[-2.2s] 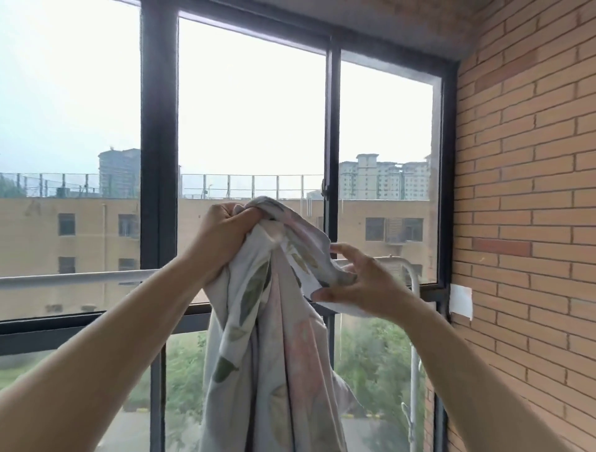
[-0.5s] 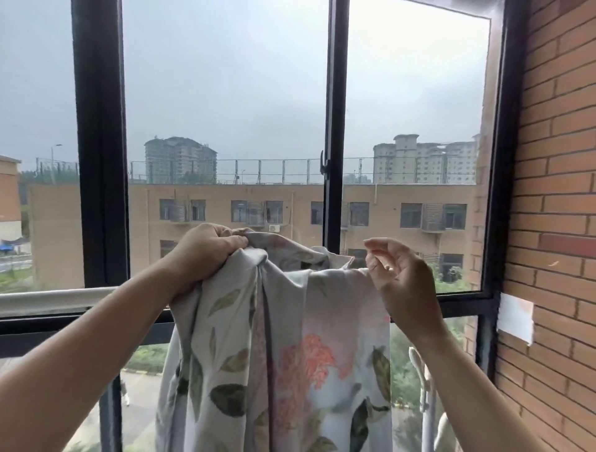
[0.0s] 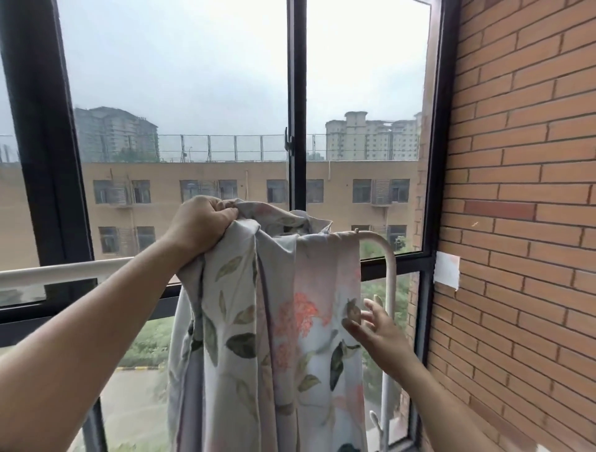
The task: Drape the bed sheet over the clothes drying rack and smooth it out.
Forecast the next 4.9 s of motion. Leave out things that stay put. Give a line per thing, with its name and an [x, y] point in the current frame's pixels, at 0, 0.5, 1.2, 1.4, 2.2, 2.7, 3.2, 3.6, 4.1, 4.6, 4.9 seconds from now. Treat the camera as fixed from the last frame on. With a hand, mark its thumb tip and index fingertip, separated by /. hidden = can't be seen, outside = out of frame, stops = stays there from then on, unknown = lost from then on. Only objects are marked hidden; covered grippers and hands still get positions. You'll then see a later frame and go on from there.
floral grey bed sheet: [270, 336] [279, 352] [271, 365] [279, 366] [271, 309] [303, 317] [300, 328] [295, 360] [322, 358] [331, 264] [317, 291]
left hand: [236, 208]/[232, 221] [232, 211]/[222, 225] [224, 211]/[211, 226] [225, 210]/[220, 228] [239, 213]/[234, 227] [335, 242]/[295, 232] [314, 239]/[282, 250] [315, 239]/[273, 250] [304, 234]/[261, 243] [299, 143]/[275, 150] [290, 206]/[269, 210]
right hand: [341, 319]/[357, 298] [346, 351]/[345, 358] [342, 366]/[337, 387] [359, 295]/[352, 314] [297, 206]/[292, 211] [299, 241]/[299, 240] [342, 227]/[340, 215] [332, 339]/[327, 338] [379, 277]/[368, 289] [378, 171]/[368, 183] [354, 210]/[344, 213]

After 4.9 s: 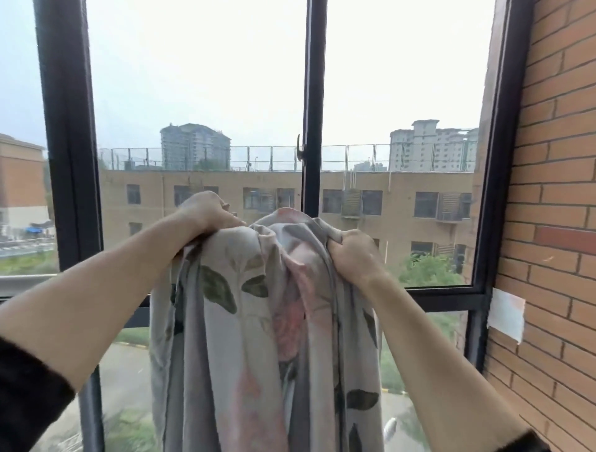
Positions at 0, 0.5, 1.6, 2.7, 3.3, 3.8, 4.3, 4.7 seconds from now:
floral grey bed sheet: [268, 336] [263, 358] [221, 402] [245, 417] [259, 416] [253, 420] [218, 371] [219, 386]
left hand: [250, 225]/[227, 228] [278, 262]/[237, 244] [128, 342]/[132, 325] [194, 364]/[195, 358] [245, 383]/[243, 371] [196, 386]/[201, 382] [181, 225]/[169, 221] [194, 266]/[169, 264]
right hand: [328, 235]/[321, 237] [328, 253]/[329, 259] [287, 245]/[289, 258] [293, 245]/[295, 253] [289, 246]/[295, 259] [294, 247]/[298, 260] [303, 249]/[307, 272] [297, 251]/[277, 236]

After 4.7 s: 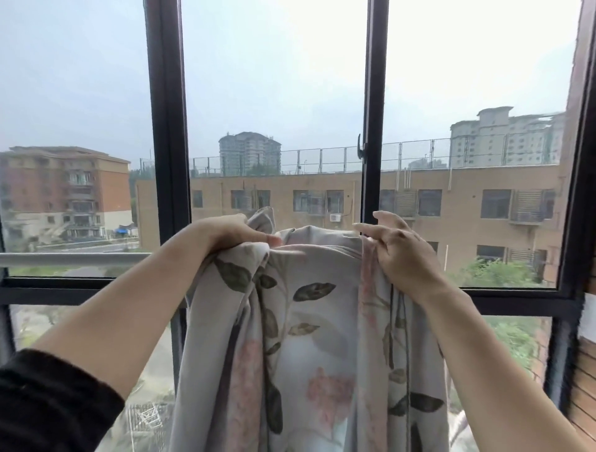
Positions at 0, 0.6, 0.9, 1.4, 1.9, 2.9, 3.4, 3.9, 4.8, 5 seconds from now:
floral grey bed sheet: [307, 345] [297, 336] [297, 338] [304, 355] [324, 358] [303, 356] [287, 344] [289, 349] [276, 341] [272, 344]
left hand: [287, 245]/[261, 246] [260, 223]/[249, 236] [253, 200]/[240, 217] [243, 347]/[222, 311] [289, 351]/[265, 336] [229, 317]/[221, 331] [221, 231]/[192, 233] [198, 241]/[180, 234] [208, 239]/[180, 243] [169, 253]/[143, 239]
right hand: [372, 235]/[352, 223] [310, 234]/[298, 220] [298, 251]/[321, 263] [306, 247]/[327, 266] [308, 247]/[325, 261] [315, 246]/[331, 259] [320, 241]/[335, 263] [317, 232]/[350, 262] [226, 256]/[223, 247] [223, 255]/[218, 244]

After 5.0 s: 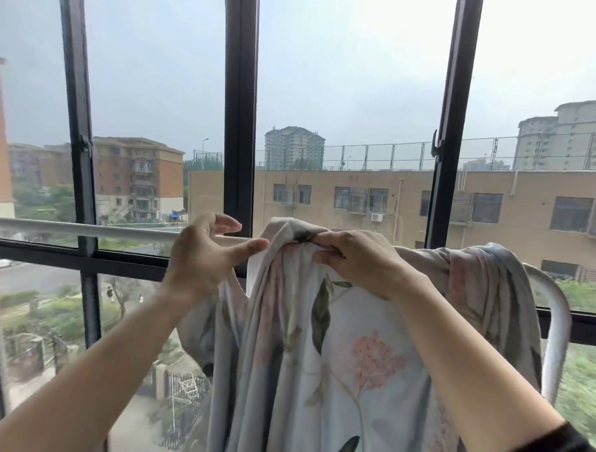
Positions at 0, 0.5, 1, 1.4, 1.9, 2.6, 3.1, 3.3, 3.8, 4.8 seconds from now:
floral grey bed sheet: [359, 345] [367, 354] [368, 358] [353, 361] [326, 327] [318, 337] [311, 341] [312, 346] [322, 352] [282, 350]
left hand: [272, 243]/[241, 228] [283, 365]/[261, 337] [265, 380]/[255, 389] [229, 357]/[227, 365] [222, 177]/[215, 174] [237, 226]/[220, 228] [185, 277]/[156, 257] [192, 322]/[172, 291] [223, 359]/[218, 358] [147, 301]/[149, 311]
right hand: [312, 250]/[304, 238] [313, 249]/[304, 235] [313, 249]/[304, 235] [315, 250]/[306, 235] [340, 229]/[333, 241] [255, 251]/[250, 224] [253, 250]/[242, 224] [251, 251]/[242, 225] [258, 249]/[248, 223] [255, 248]/[252, 231]

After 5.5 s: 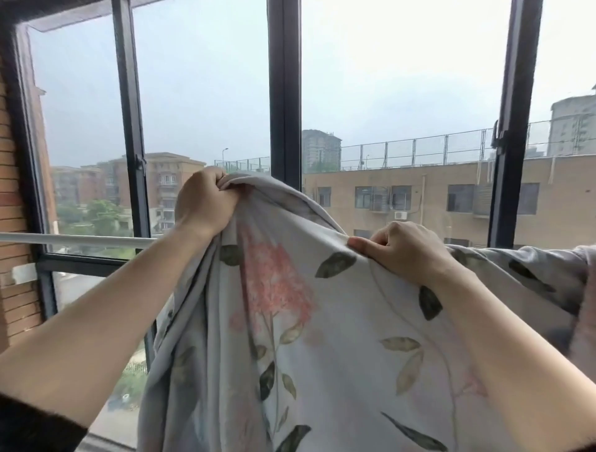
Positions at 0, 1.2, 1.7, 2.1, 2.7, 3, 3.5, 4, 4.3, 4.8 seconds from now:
floral grey bed sheet: [359, 336] [317, 329] [314, 344] [313, 345] [311, 345] [296, 343] [268, 322] [267, 326] [260, 323] [231, 324]
left hand: [238, 186]/[230, 198] [246, 243]/[234, 232] [218, 328]/[202, 299] [227, 346]/[226, 340] [208, 350]/[216, 346] [196, 320]/[190, 321] [185, 201]/[177, 201] [194, 231]/[182, 227] [193, 230]/[183, 224] [175, 273]/[157, 249]
right hand: [350, 234]/[373, 261] [273, 246]/[255, 231] [275, 246]/[256, 231] [276, 247]/[255, 234] [276, 247]/[255, 234] [277, 247]/[259, 234] [281, 243]/[267, 236] [252, 233]/[256, 233] [204, 240]/[203, 219] [219, 240]/[191, 237]

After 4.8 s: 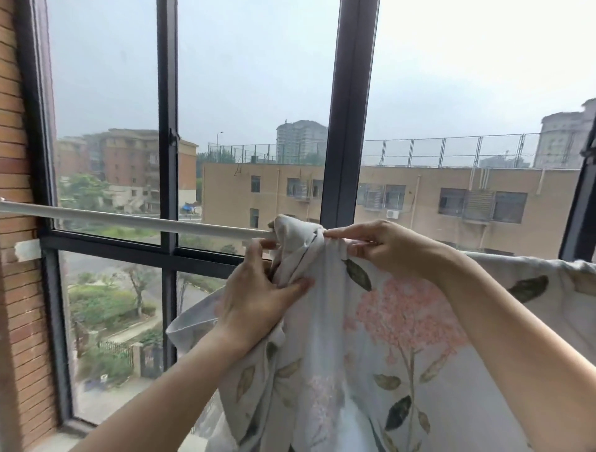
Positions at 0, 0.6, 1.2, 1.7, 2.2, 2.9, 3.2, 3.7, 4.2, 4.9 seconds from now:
floral grey bed sheet: [396, 349] [416, 359] [381, 361] [326, 327] [311, 326] [294, 323] [297, 330] [302, 330] [271, 332] [256, 315]
left hand: [316, 280]/[280, 246] [306, 372]/[298, 366] [268, 352]/[257, 351] [227, 191]/[215, 201] [236, 214]/[213, 222] [227, 224]/[203, 216] [193, 306]/[166, 290] [220, 327]/[210, 328] [146, 278]/[132, 296] [168, 199]/[137, 217]
right hand: [352, 241]/[321, 234] [351, 242]/[327, 231] [353, 241]/[327, 233] [347, 244]/[333, 244] [311, 234]/[322, 245] [250, 238]/[236, 216] [250, 237]/[235, 218] [248, 237]/[235, 220] [247, 238]/[235, 220] [243, 229]/[249, 234]

